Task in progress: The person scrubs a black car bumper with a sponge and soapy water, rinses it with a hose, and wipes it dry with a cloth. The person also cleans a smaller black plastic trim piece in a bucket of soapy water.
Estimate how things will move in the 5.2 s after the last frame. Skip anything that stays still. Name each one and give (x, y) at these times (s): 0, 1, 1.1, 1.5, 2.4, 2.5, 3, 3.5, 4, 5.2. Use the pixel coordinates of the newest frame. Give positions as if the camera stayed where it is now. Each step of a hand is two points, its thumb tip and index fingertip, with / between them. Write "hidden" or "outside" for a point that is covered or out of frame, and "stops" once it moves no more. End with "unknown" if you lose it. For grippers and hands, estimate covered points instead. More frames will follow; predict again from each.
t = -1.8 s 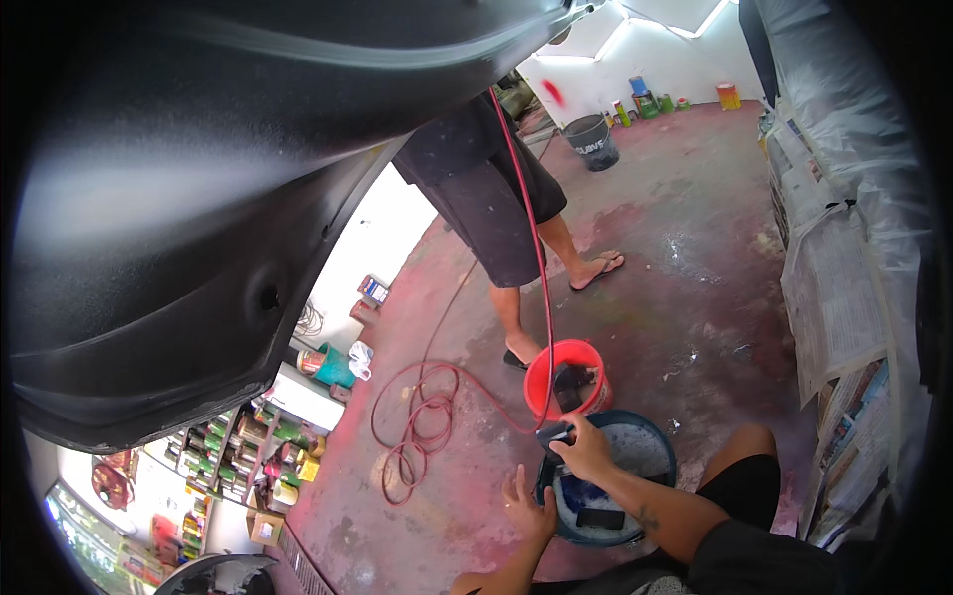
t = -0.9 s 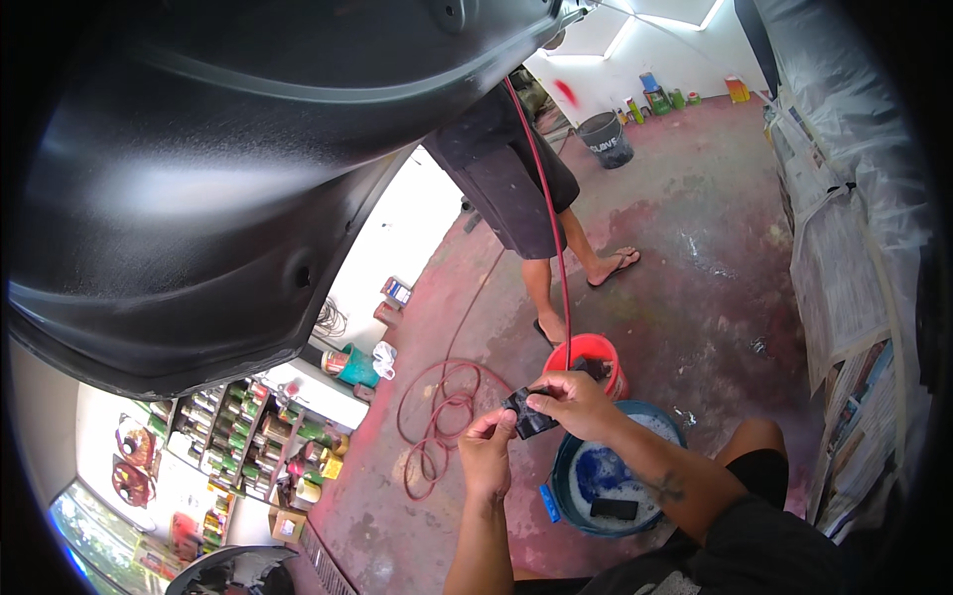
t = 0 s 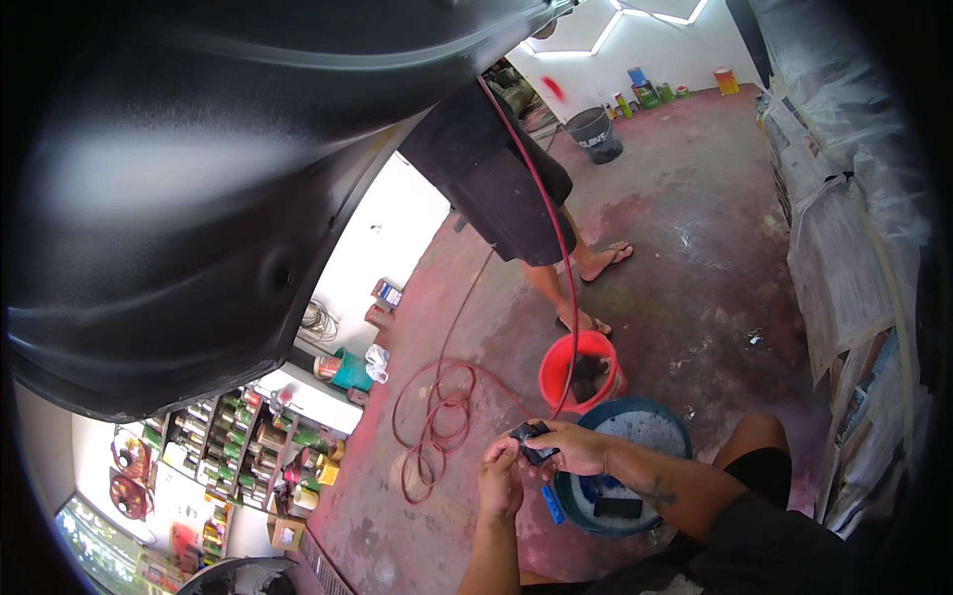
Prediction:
black sandpaper sheet with ochre backing: (535, 442) hidden hidden hidden (527, 342) (470, 241) (420, 194) (404, 200) (406, 198) (413, 230)
left hand: (508, 443)/(516, 439) (580, 479)/(536, 468) (587, 499)/(554, 489) (577, 480)/(551, 474) (568, 487)/(547, 481) stops
right hand: (527, 442)/(520, 443) (638, 472)/(638, 456) (644, 471)/(646, 458) (643, 468)/(643, 458) (515, 336)/(525, 334) (458, 225)/(460, 228) (421, 132)/(414, 141) (404, 135)/(405, 142) (402, 128)/(405, 136) (402, 222)/(398, 141)

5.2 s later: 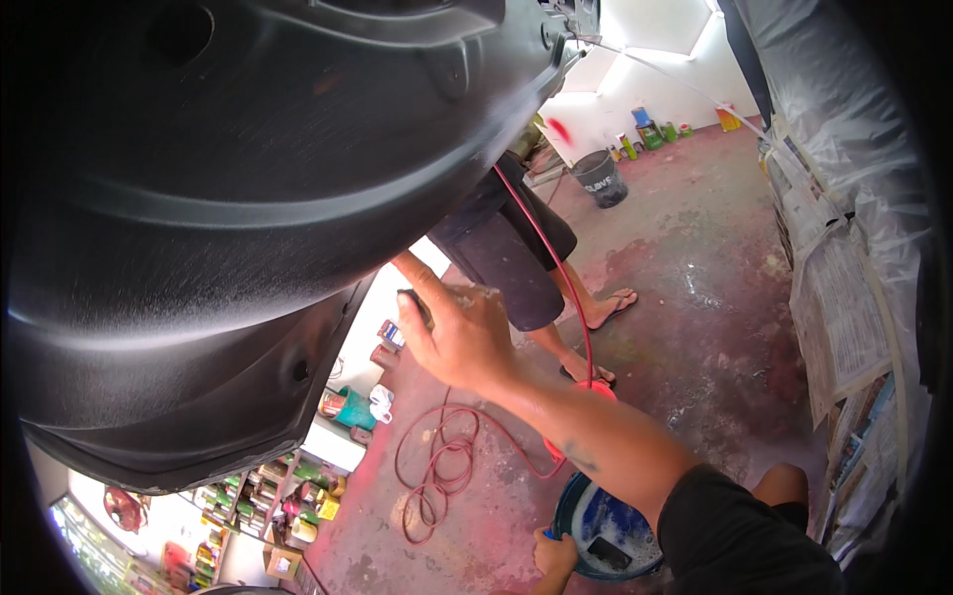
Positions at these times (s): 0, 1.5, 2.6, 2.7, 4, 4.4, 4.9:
black sandpaper sheet with ochre backing: (417, 309) hidden hidden hidden (644, 493) (657, 478) (657, 478)
dark grey sandpaper sheet: hidden hidden (627, 517) (625, 515) (592, 510) (562, 505) (567, 502)
black rectangular sanding block: (609, 553) (609, 553) hidden hidden hidden hidden (594, 511)
left hand: (565, 535)/(544, 531) (622, 546)/(628, 545) (632, 533)/(633, 522) (628, 529)/(629, 521) (589, 508)/(591, 501) (554, 507)/(559, 503) (555, 501)/(568, 495)
right hand: (407, 299)/(402, 222) (649, 489)/(645, 481) (650, 480)/(642, 473) (651, 480)/(642, 474) (643, 481)/(642, 471) (652, 546)/(649, 540) (592, 536)/(593, 501)

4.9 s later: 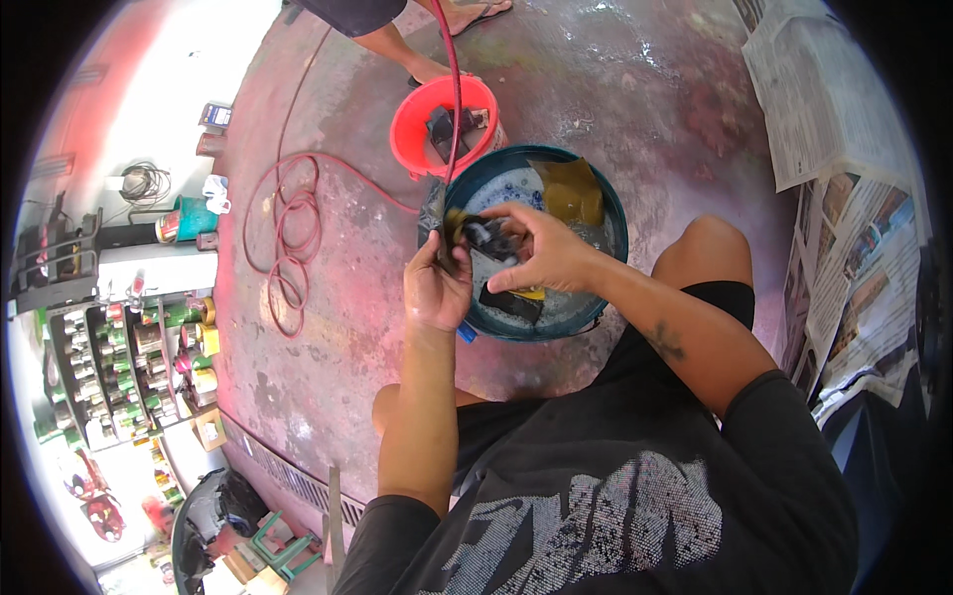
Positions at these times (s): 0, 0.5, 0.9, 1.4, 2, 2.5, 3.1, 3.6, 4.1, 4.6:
dark grey sandpaper sheet: (444, 231) (474, 247) (527, 238) (520, 236) (513, 259) (509, 264) hidden hidden hidden hidden
black rectangular sanding block: (491, 238) (540, 197) (537, 233) (527, 232) (516, 263) (511, 268) hidden hidden hidden hidden
left hand: (425, 233)/(442, 220) (467, 246)/(463, 230) (502, 229)/(491, 215) (487, 220)/(482, 221) (453, 263)/(423, 239) (450, 262)/(431, 247) stops
right hand: (496, 279)/(485, 224) (550, 204)/(539, 204) (539, 233)/(521, 213) (530, 238)/(537, 226) (526, 266)/(526, 256) (530, 264)/(516, 241) unknown

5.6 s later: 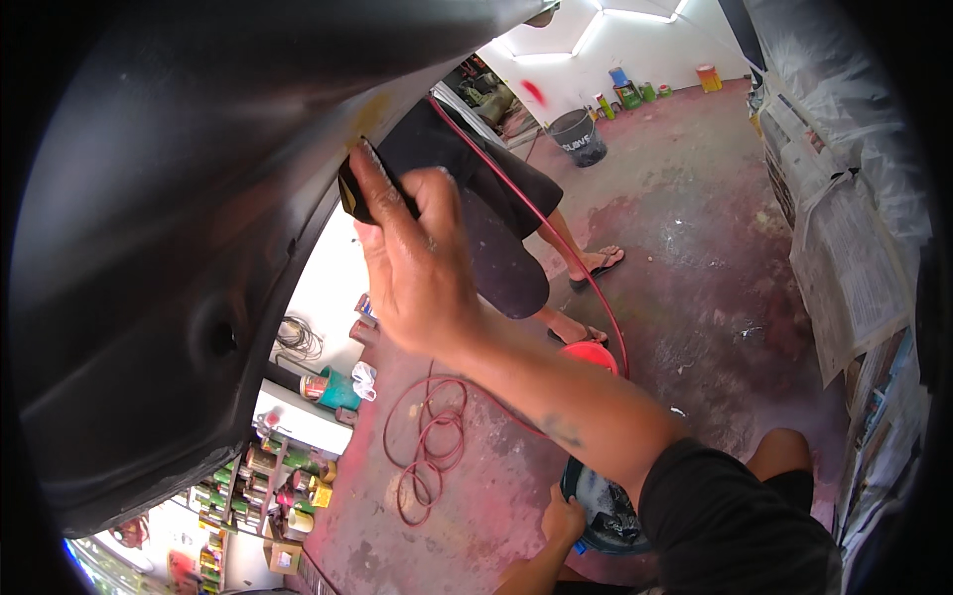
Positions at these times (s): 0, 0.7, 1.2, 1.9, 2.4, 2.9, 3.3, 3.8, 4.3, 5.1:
dark grey sandpaper sheet: (365, 183) (413, 125) (455, 145) (395, 148) (327, 231) (368, 175) (338, 208) (389, 128) (401, 108) (397, 106)
black rectangular sanding block: (365, 186) (420, 126) (460, 146) (405, 143) (318, 233) (357, 177) (320, 218) (379, 134) (402, 116) (409, 122)
right hand: (370, 214)/(369, 141) (379, 186)/(393, 107) (427, 154)/(412, 151) (345, 169)/(337, 200) (321, 242)/(330, 179) (346, 220)/(353, 153) (341, 235)/(343, 188) (358, 172)/(355, 162) (372, 152)/(375, 122) (365, 160)/(363, 143)

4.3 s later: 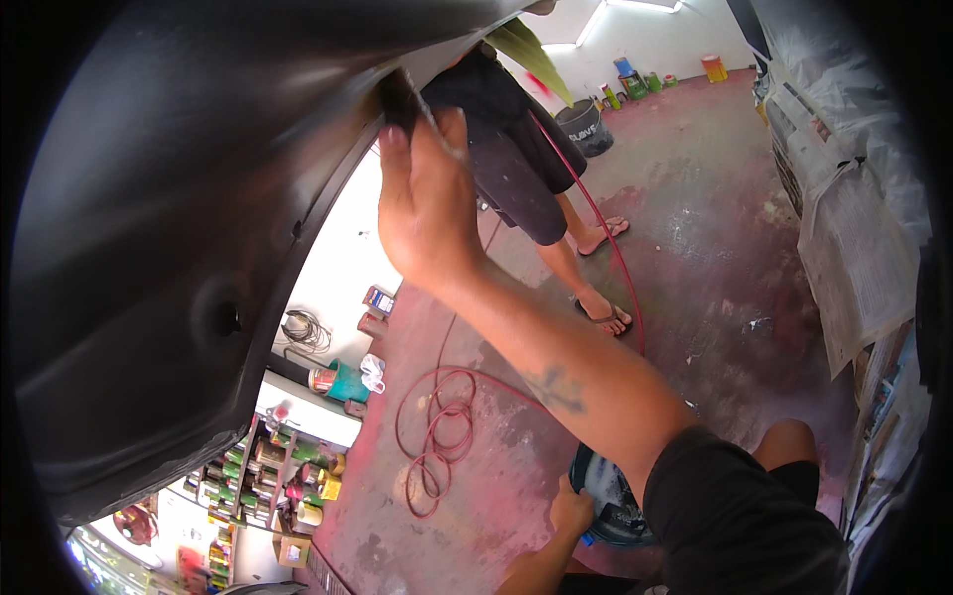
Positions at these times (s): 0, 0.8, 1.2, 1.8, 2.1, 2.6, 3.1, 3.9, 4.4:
dark grey sandpaper sheet: (401, 101) (397, 100) (351, 148) (399, 86) (388, 81) (381, 146) (455, 314) (632, 458) (615, 470)
black rectangular sanding block: (401, 104) (402, 106) (357, 153) (405, 92) (393, 89) (385, 152) (460, 315) (622, 522) (622, 522)
left hand: (582, 491)/(567, 477) (581, 492)/(566, 478) (581, 492)/(566, 478) (583, 490)/(568, 475) (582, 492)/(568, 479) (583, 492)/(568, 479) (582, 494)/(566, 480) (599, 485)/(595, 473) (608, 479)/(593, 456)
right hand: (373, 145)/(375, 116) (366, 153)/(364, 136) (363, 167)/(358, 152) (374, 134)/(373, 123) (374, 120)/(380, 92) (391, 213)/(408, 93) (474, 357)/(461, 281) (631, 458)/(633, 452) (626, 474)/(617, 463)

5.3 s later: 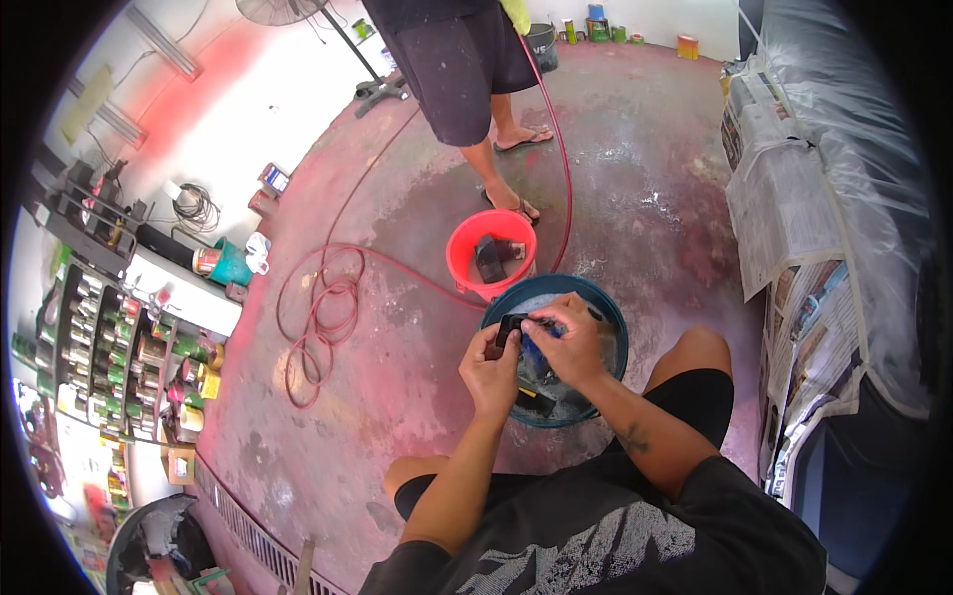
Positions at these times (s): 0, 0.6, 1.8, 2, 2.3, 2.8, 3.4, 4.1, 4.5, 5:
dark grey sandpaper sheet: (514, 330) (530, 335) hidden hidden (540, 331) (532, 353) outside outside outside outside
left hand: (515, 333)/(505, 326) (516, 336)/(515, 336) (536, 349)/(528, 346) (528, 329)/(518, 321) (529, 347)/(524, 339) (509, 352)/(501, 329) (492, 353)/(478, 312) stops
right hand: (530, 327)/(536, 317) (532, 340)/(532, 332) (553, 364)/(555, 349) (548, 354)/(552, 347) (542, 333)/(535, 334) (536, 359)/(529, 352) outside outside outside outside

